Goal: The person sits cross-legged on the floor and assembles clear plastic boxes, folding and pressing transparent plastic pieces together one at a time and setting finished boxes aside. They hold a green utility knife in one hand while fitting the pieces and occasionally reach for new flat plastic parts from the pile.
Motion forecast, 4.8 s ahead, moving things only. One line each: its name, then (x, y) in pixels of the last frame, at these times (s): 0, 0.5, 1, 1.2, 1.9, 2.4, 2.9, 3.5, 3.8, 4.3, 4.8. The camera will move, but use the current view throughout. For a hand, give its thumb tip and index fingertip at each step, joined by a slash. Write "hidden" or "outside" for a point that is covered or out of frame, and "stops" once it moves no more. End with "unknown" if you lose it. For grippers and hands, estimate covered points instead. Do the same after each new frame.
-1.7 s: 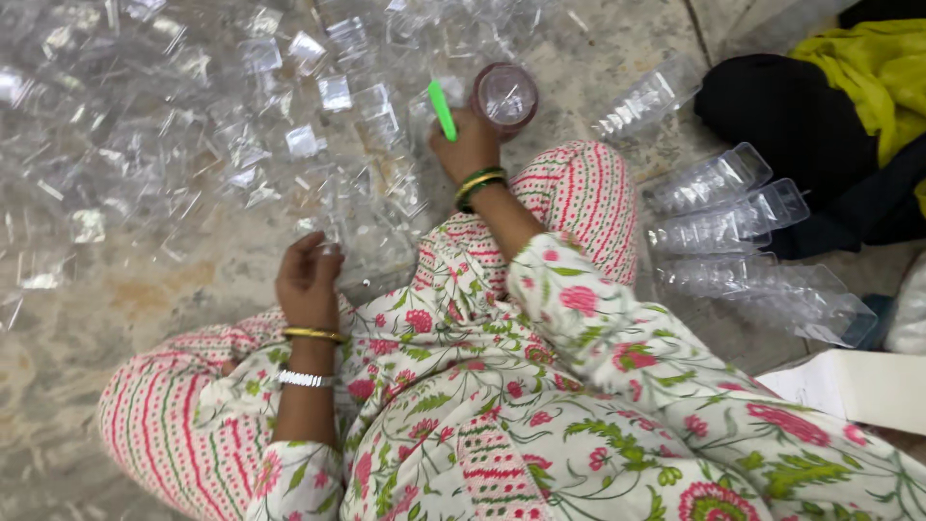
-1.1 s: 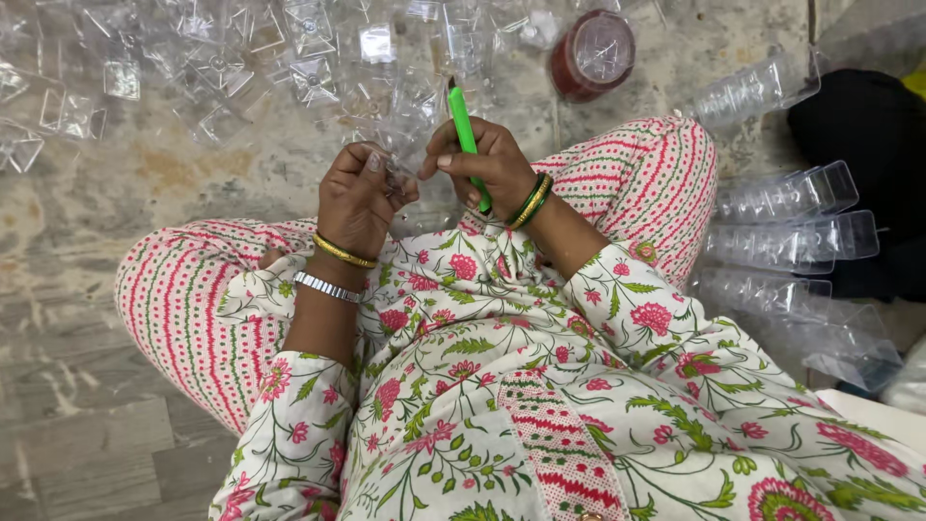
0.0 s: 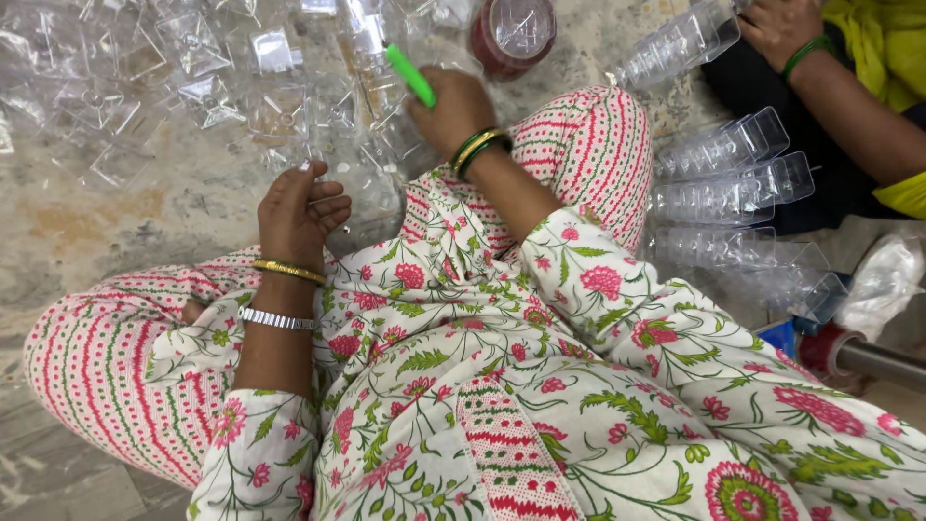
green utility knife: (412, 78) (405, 118) (398, 130) (389, 137) (384, 140) (392, 133) (363, 165) (377, 134) (380, 136) (361, 168) (466, 19)
clear plastic box: hidden (352, 176) (334, 178) (317, 174) (311, 169) (321, 172) (320, 155) (353, 182) (353, 179) (355, 197) (448, 74)
left hand: (304, 170)/(320, 168) (315, 174)/(323, 168) (288, 174)/(298, 181) (273, 170)/(286, 181) (267, 168)/(290, 201) (294, 182)/(289, 190) (283, 164)/(299, 169) (328, 186)/(326, 175) (325, 188)/(323, 172) (320, 191)/(329, 198) (303, 175)/(310, 190)
right hand: (413, 107)/(420, 88) (379, 143)/(374, 145) (366, 156)/(357, 156) (359, 162)/(349, 163) (354, 160)/(344, 159) (358, 152)/(344, 143) (332, 180)/(328, 165) (365, 147)/(365, 127) (370, 151)/(364, 135) (366, 169)/(355, 149) (462, 49)/(471, 38)

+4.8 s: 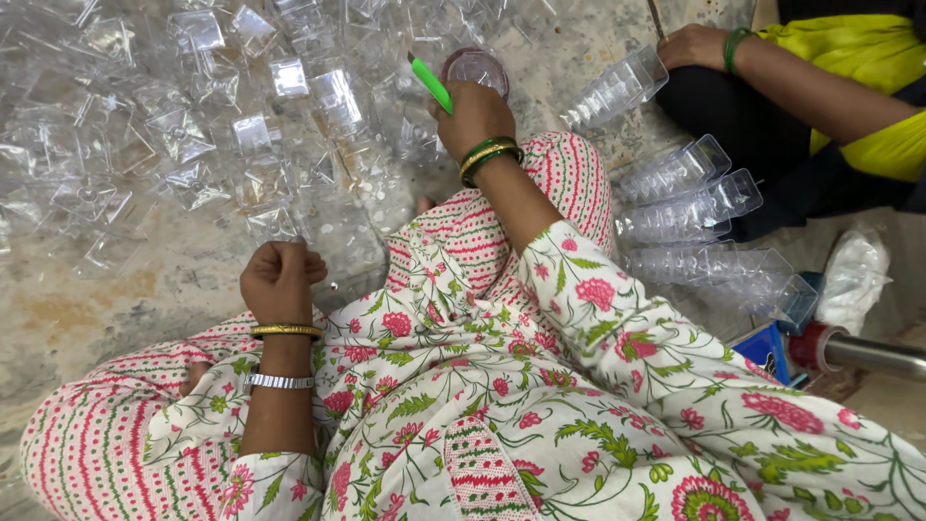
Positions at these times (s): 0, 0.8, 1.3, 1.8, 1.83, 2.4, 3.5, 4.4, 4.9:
green utility knife: (433, 85) (386, 50) (383, 184) (384, 188) (384, 188) (381, 192) (371, 207) (374, 215) (373, 219)
clear plastic box: hidden (368, 71) (339, 232) (345, 236) (345, 236) (341, 236) (346, 254) (348, 244) (341, 245)
left hand: (295, 239)/(302, 252) (294, 233)/(306, 244) (308, 238)/(315, 236) (316, 246)/(317, 241) (316, 246)/(317, 241) (315, 248)/(319, 232) (315, 258)/(307, 254) (340, 245)/(331, 229) (340, 247)/(327, 234)
right hand: (432, 111)/(439, 100) (379, 62)/(377, 24) (352, 223)/(356, 203) (355, 222)/(358, 200) (356, 222)/(358, 201) (356, 225)/(355, 203) (357, 240)/(345, 219) stops

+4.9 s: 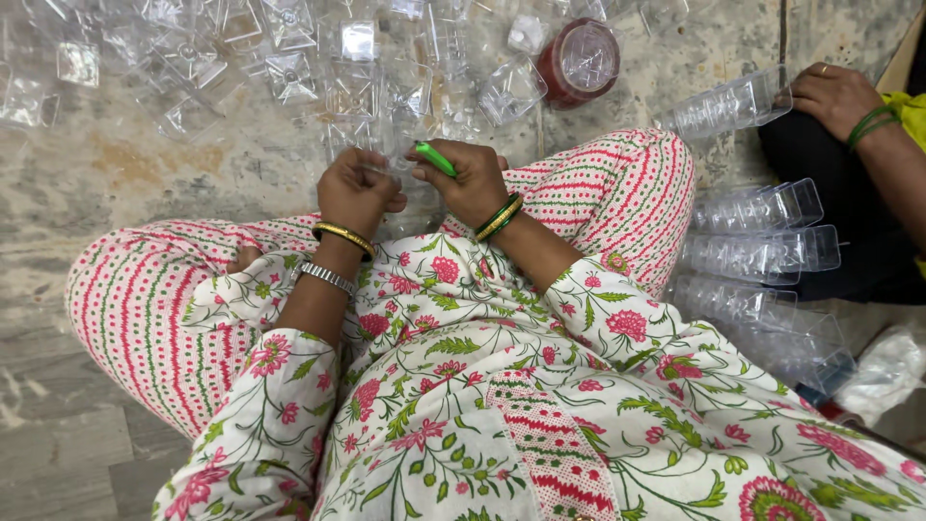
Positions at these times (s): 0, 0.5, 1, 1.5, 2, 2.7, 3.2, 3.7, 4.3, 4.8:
green utility knife: (437, 159) (422, 166) (448, 146) (424, 176) (426, 179) (419, 193) (423, 188) (430, 182) (442, 139) (454, 132)
left hand: (393, 179)/(385, 163) (374, 156)/(379, 141) (384, 156)/(372, 142) (392, 173)/(385, 165) (379, 160)/(371, 152) (366, 161)/(372, 160) (364, 158)/(371, 154) (337, 132)/(379, 142) (373, 138)/(397, 139) (373, 141)/(397, 142)

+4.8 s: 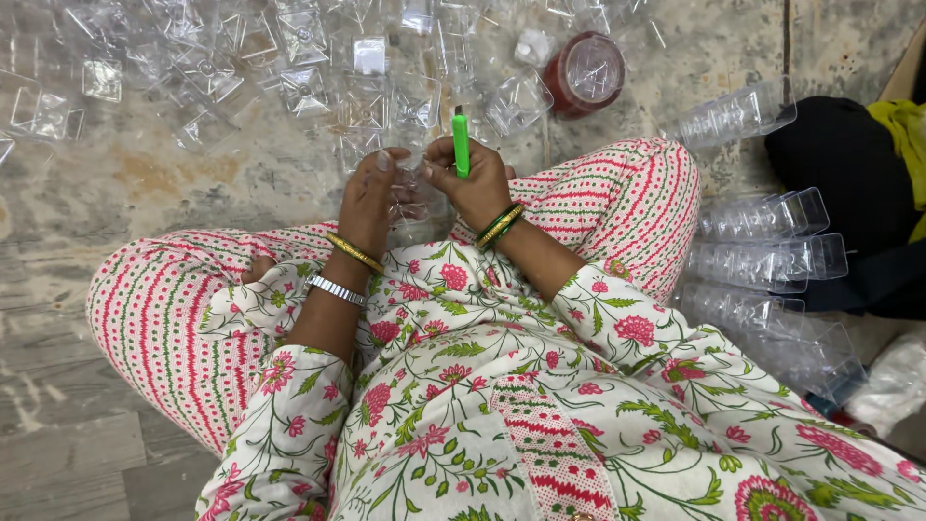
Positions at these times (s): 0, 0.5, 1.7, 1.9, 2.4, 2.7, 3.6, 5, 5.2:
green utility knife: (462, 145) (458, 147) (453, 143) (452, 146) (465, 141) (461, 144) (495, 115) (469, 140) (480, 139)
clear plastic box: (414, 188) (411, 186) (417, 187) (409, 186) (399, 184) (394, 187) (476, 105) (529, 94) (529, 94)
left hand: (383, 155)/(406, 155) (365, 152)/(403, 154) (388, 160)/(400, 155) (377, 158)/(395, 154) (353, 150)/(402, 151) (339, 145)/(412, 160) (370, 164)/(369, 157) (393, 176)/(390, 158) (373, 177)/(383, 157)
right hand: (426, 172)/(429, 156) (426, 173)/(424, 148) (423, 173)/(422, 166) (427, 181)/(421, 167) (442, 150)/(432, 162) (435, 165)/(432, 167) (487, 121)/(492, 100) (438, 158)/(436, 165) (442, 162)/(441, 155)

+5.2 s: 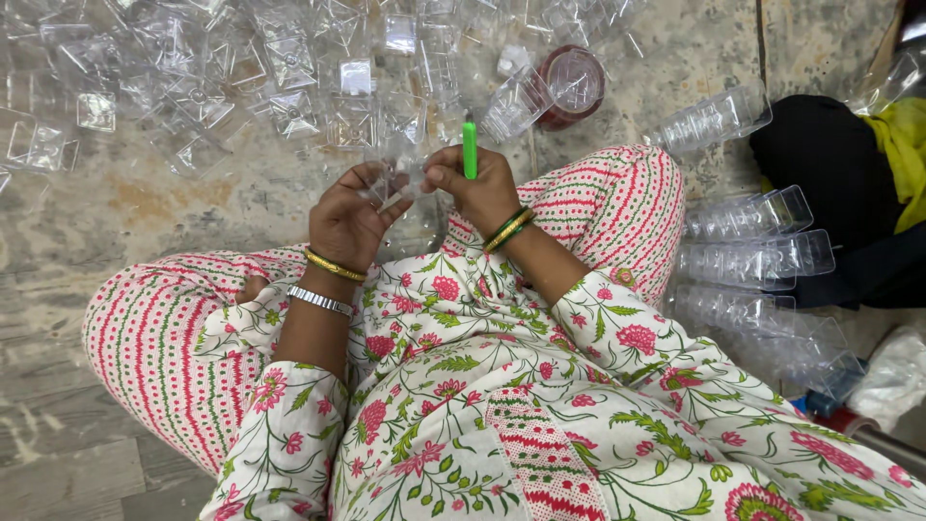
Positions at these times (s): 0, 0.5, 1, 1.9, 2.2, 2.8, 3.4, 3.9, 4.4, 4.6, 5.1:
green utility knife: (470, 149) (466, 175) (477, 149) (477, 160) (473, 132) (452, 151) (456, 173) (537, 107) (454, 145) (492, 122) (560, 89)
clear plastic box: (395, 184) (401, 174) (446, 151) hidden hidden hidden hidden hidden hidden hidden hidden
clear plastic box: hidden hidden hidden (389, 178) (389, 172) (406, 173) (402, 172) (513, 107) (514, 96) hidden hidden
left hand: (365, 190)/(374, 170) (365, 175)/(370, 193) (357, 176)/(374, 191) (362, 171)/(391, 160) (380, 187)/(371, 139) (392, 204)/(385, 147) (385, 183)/(381, 153) (352, 167)/(367, 154) (331, 168)/(349, 165) stops
right hand: (433, 173)/(432, 167) (430, 186)/(427, 177) (461, 144)/(451, 126) (436, 166)/(431, 159) (464, 137)/(443, 131) (456, 152)/(457, 159) (427, 194)/(428, 157) (533, 109)/(537, 76) (471, 152)/(461, 115) (503, 122)/(495, 91) (542, 88)/(546, 71)

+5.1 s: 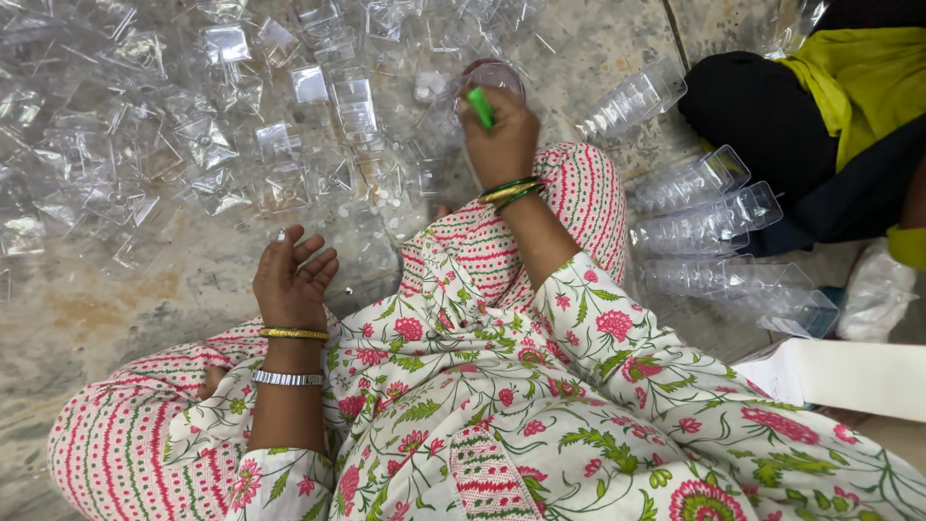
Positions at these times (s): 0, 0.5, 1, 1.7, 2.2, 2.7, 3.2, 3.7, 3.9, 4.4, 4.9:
green utility knife: (480, 107) (396, 192) (375, 226) (475, 112) (475, 94) (382, 171) (371, 200) (419, 182) (409, 175) (371, 186) (362, 207)
clear plastic box: hidden hidden (334, 249) (450, 128) (444, 121) stops
clear plastic box: hidden hidden hidden hidden hidden hidden (337, 222) (317, 233) (327, 241) (323, 247) (320, 252)
left hand: (281, 239)/(298, 231) (293, 238)/(303, 233) (294, 242)/(315, 224) (292, 237)/(320, 232) (292, 236)/(317, 232) (296, 235)/(315, 235) (298, 235)/(315, 234) (287, 239)/(297, 215) (309, 247)/(309, 223) (292, 244)/(307, 235) (290, 250)/(306, 236)
right hand: (463, 110)/(462, 93) (423, 194)/(412, 181) (357, 256)/(346, 220) (471, 117)/(472, 92) (464, 102)/(471, 97) (384, 171)/(365, 154) (359, 215)/(347, 202) (380, 205)/(373, 194) (373, 195)/(371, 194) (379, 184)/(366, 197) (366, 210)/(374, 214)

